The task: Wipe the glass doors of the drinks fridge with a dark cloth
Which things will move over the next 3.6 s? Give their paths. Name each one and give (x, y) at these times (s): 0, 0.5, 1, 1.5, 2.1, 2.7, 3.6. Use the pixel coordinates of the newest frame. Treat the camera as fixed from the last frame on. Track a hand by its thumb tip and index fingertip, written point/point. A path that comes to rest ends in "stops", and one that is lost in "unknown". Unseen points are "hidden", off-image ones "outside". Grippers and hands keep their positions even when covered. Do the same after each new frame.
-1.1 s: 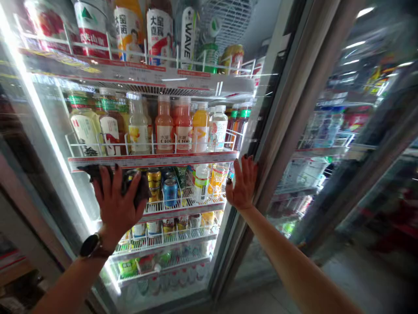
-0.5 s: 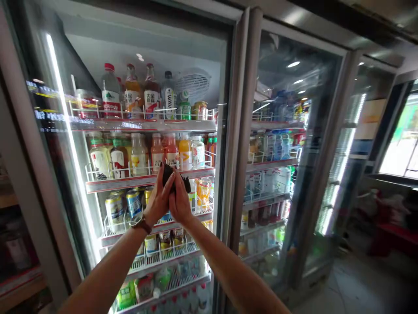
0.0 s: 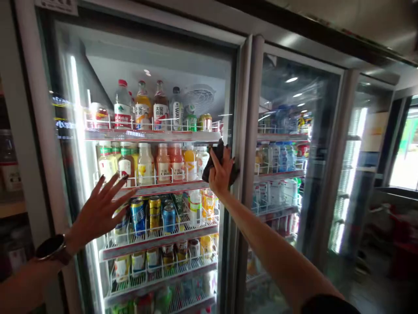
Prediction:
dark cleaning cloth: (220, 164) (195, 156) (150, 191) (120, 187) (159, 218) (204, 235) (152, 220)
left hand: (132, 207)/(138, 191) (124, 201)/(130, 185) (119, 208)/(119, 193) (121, 213)/(120, 201) (131, 206)/(139, 193) (139, 247)/(150, 234) (141, 258)/(135, 237)
right hand: (212, 168)/(209, 149) (186, 166)/(173, 153) (147, 205)/(124, 203) (112, 206)/(98, 195) (155, 231)/(143, 216) (196, 240)/(194, 226) (144, 228)/(143, 210)

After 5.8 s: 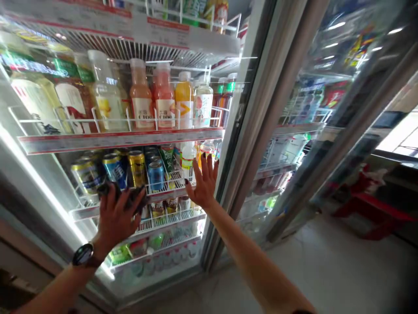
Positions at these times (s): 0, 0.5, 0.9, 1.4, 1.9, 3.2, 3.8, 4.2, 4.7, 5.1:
dark cleaning cloth: (123, 198) (144, 195) (176, 236) (164, 242) (145, 256) (168, 264) (160, 240) (159, 244) (146, 257) (146, 216)
left hand: (138, 211)/(144, 197) (158, 204)/(150, 179) (179, 235)/(183, 227) (131, 258)/(139, 254) (123, 266)/(119, 272) (128, 258)/(136, 261) (129, 258)/(135, 259) (126, 263)/(130, 263) (126, 270)/(123, 274) (127, 271)/(126, 274)
right hand: (187, 182)/(195, 162) (202, 219)/(200, 213) (182, 256)/(184, 253) (161, 252)/(158, 244) (134, 273)/(121, 267) (168, 270)/(156, 276) (149, 247)/(144, 239) (158, 250)/(140, 256) (144, 270)/(129, 273) (137, 226)/(127, 210)

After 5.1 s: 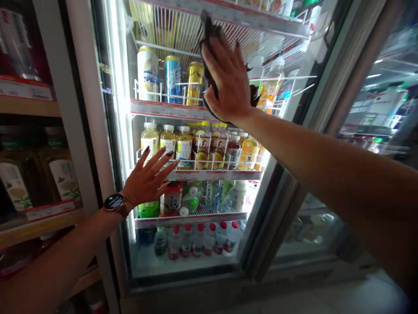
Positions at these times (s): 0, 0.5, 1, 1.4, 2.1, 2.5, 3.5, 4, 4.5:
dark cleaning cloth: (223, 70) (187, 197) (215, 156) (242, 160) (252, 160) (211, 179) (209, 180) (207, 181) (199, 160)
left hand: (171, 183)/(178, 163) (169, 182)/(180, 164) (172, 185)/(185, 172) (171, 189)/(189, 179) (171, 190)/(190, 183) (171, 190)/(189, 183) unknown
right hand: (205, 93)/(192, 80) (189, 210)/(170, 210) (206, 169)/(199, 150) (238, 176)/(222, 170) (248, 171)/(236, 155) (202, 195)/(202, 173) (252, 142)/(284, 112) (251, 147)/(266, 123) (256, 157)/(276, 133)

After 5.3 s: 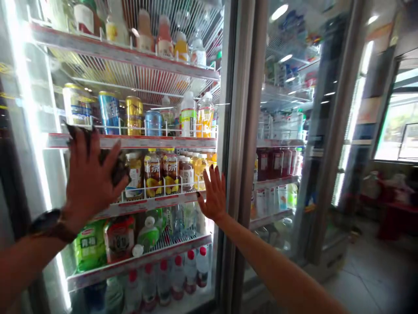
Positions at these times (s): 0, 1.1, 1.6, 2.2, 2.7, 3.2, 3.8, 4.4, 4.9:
dark cleaning cloth: (99, 160) (114, 257) (169, 182) (132, 136) (110, 237) (161, 216) (133, 158) (61, 131) (88, 271)
left hand: (130, 176)/(122, 147) (124, 268)/(143, 261) (176, 200)/(187, 181) (159, 155)/(152, 124) (119, 259)/(140, 248) (169, 236)/(181, 214) (149, 177)/(155, 149) (88, 153)/(90, 122) (101, 272)/(121, 258)
right hand: (197, 193)/(205, 172) (202, 193)/(208, 172) (203, 193)/(211, 175) (204, 203)/(209, 186) (204, 204)/(210, 186) (205, 204)/(210, 187) stops

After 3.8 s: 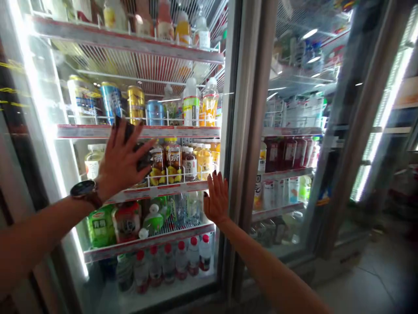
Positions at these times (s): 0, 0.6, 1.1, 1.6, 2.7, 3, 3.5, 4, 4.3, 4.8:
dark cleaning cloth: (133, 147) (64, 121) (98, 247) (87, 194) (118, 231) (145, 137) (122, 196) (151, 241) (96, 133) (105, 239)
left hand: (149, 165)/(153, 138) (91, 142)/(90, 112) (109, 249)/(127, 238) (112, 207)/(113, 186) (126, 247)/(144, 250) (173, 160)/(174, 130) (133, 215)/(150, 204) (157, 251)/(177, 241) (113, 164)/(127, 142) (114, 252)/(134, 240)

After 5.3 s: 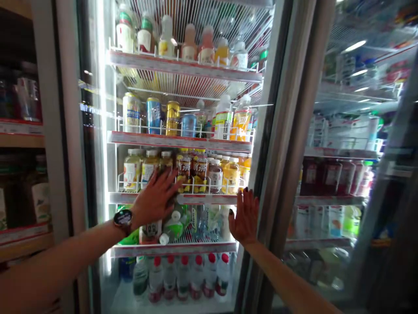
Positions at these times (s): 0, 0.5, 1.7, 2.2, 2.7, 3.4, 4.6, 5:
dark cleaning cloth: (162, 192) (141, 135) (198, 127) (235, 144) (152, 177) (212, 209) (168, 229) (178, 202)
left hand: (174, 202)/(182, 178) (152, 156)/(164, 134) (141, 148)/(145, 125) (137, 150)/(145, 132) (136, 157)/(146, 142) (134, 229)/(147, 219) stops
right hand: (231, 210)/(240, 193) (228, 209)/(236, 187) (187, 135)/(198, 115) (226, 154)/(227, 130) (141, 198)/(132, 175) (200, 216)/(213, 197) (157, 238)/(152, 218) (163, 218)/(164, 196)

